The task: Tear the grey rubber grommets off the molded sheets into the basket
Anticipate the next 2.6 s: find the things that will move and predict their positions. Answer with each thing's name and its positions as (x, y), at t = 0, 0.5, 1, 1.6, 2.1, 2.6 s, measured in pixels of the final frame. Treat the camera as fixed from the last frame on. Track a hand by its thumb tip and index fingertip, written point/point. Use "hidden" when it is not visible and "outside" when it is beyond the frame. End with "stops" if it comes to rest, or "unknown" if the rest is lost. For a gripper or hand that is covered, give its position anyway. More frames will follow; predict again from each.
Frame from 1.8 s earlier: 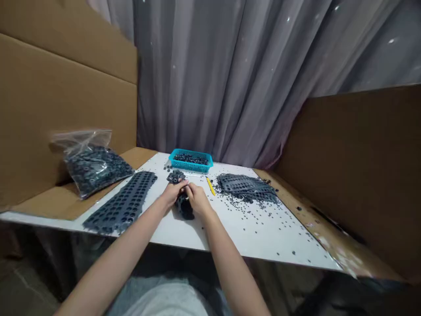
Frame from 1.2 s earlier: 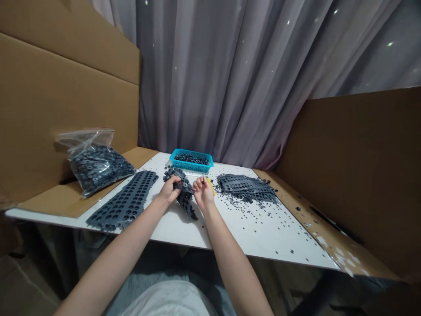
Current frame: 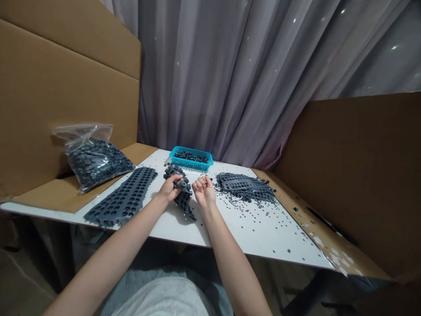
grey rubber sheet with grommets: (182, 192) (182, 197) (182, 191) (191, 181) (190, 182) (188, 185)
left hand: (178, 169)/(183, 171) (181, 174)/(184, 177) (183, 175)/(179, 179) (190, 160)/(193, 161) (181, 166)/(190, 173) (188, 175)/(191, 180)
right hand: (206, 174)/(206, 183) (200, 158)/(199, 160) (198, 151)/(198, 152) (188, 170)/(192, 175) (195, 173)/(193, 174) (190, 175)/(190, 180)

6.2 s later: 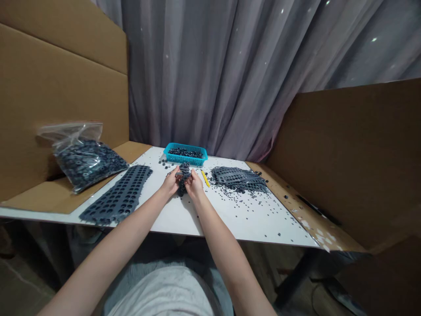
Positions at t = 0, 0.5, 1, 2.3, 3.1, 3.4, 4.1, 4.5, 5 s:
grey rubber sheet with grommets: (183, 178) (181, 171) (181, 180) (179, 177) (182, 180) (180, 178) (181, 185) stops
left hand: (179, 166)/(182, 167) (171, 162)/(176, 163) (178, 164)/(182, 167) (173, 161)/(175, 168) (178, 164)/(182, 168) (178, 164)/(182, 168) unknown
right hand: (192, 167)/(194, 175) (197, 168)/(196, 173) (186, 172)/(188, 176) (199, 168)/(198, 172) (194, 174)/(191, 180) (199, 171)/(194, 178) (186, 176)/(191, 178) stops

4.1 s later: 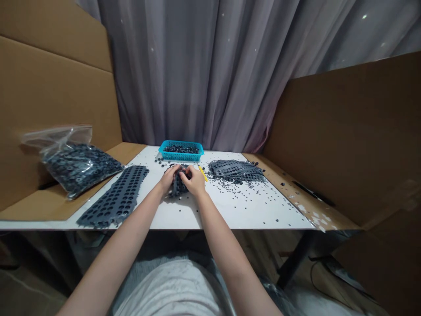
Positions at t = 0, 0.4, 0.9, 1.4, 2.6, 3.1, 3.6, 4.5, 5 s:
grey rubber sheet with grommets: (178, 182) (177, 183) (178, 184) (180, 190) (177, 191) (177, 186) (177, 185) (173, 218) (166, 269)
right hand: (182, 172)/(187, 175) (182, 173)/(184, 175) (185, 171)/(186, 179) (181, 171)/(183, 178) (179, 170)/(184, 177) (185, 168)/(190, 176) (185, 167)/(190, 177) (174, 192)/(187, 199) (175, 231)/(181, 246)

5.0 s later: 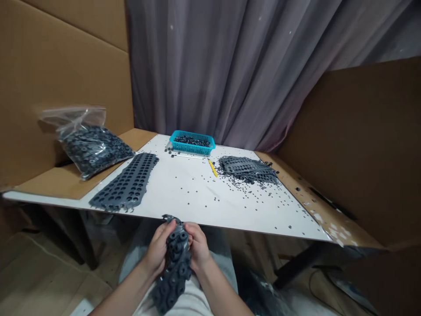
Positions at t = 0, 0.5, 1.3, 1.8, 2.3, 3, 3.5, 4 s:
grey rubber sheet with grommets: (175, 262) (171, 241) (169, 185) (169, 183) (191, 181) stops
left hand: (180, 222)/(178, 228) (164, 212)/(166, 218) (174, 180)/(173, 187) (176, 178)/(174, 189) (199, 173)/(197, 174) (195, 175)/(192, 175) (194, 168)/(191, 176) (195, 169)/(190, 175)
right hand: (185, 225)/(189, 240) (212, 210)/(210, 227) (201, 134)/(201, 136) (201, 124)/(201, 126) (192, 166)/(197, 173) (193, 168)/(194, 175) (198, 167)/(197, 173) (193, 170)/(196, 169)

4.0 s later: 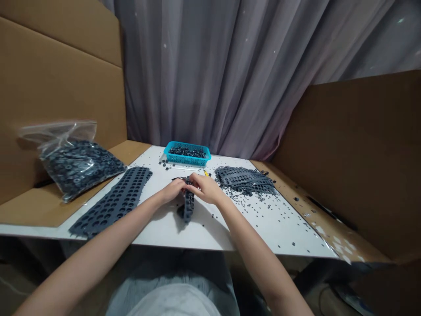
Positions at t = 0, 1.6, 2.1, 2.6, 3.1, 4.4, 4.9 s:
grey rubber sheet with grommets: (187, 198) (196, 137) (197, 135) (191, 137) (197, 135) (195, 139) (197, 135)
left hand: (190, 184)/(185, 190) (197, 121)/(195, 131) (197, 128)/(197, 132) (198, 127)/(196, 132) (197, 121)/(197, 127) (198, 125)/(196, 129) (195, 125)/(197, 128)
right hand: (188, 185)/(191, 184) (213, 117)/(211, 127) (200, 127)/(205, 132) (198, 127)/(202, 135) (214, 120)/(214, 130) (205, 125)/(208, 134) (200, 143)/(201, 144)

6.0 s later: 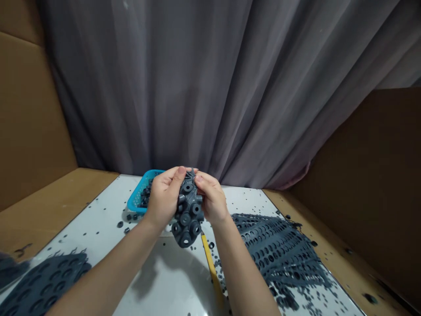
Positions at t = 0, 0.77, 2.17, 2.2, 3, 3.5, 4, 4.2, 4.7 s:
grey rubber sheet with grommets: (187, 212) (170, 213) (182, 200) (182, 200) (171, 218) (182, 225) (171, 218) (171, 209) (176, 224)
left hand: (185, 167)/(193, 171) (165, 167)/(172, 194) (188, 184)/(191, 175) (188, 187)/(189, 177) (185, 177)/(179, 173) (193, 183)/(186, 179) (174, 162)/(167, 164) (181, 167)/(176, 164) (192, 180)/(192, 178)
right hand: (196, 176)/(194, 185) (171, 209)/(175, 221) (210, 172)/(205, 190) (212, 172)/(208, 190) (183, 191)/(195, 206) (189, 192)/(202, 206) (224, 166)/(224, 185) (214, 170)/(211, 187) (184, 188)/(187, 202)

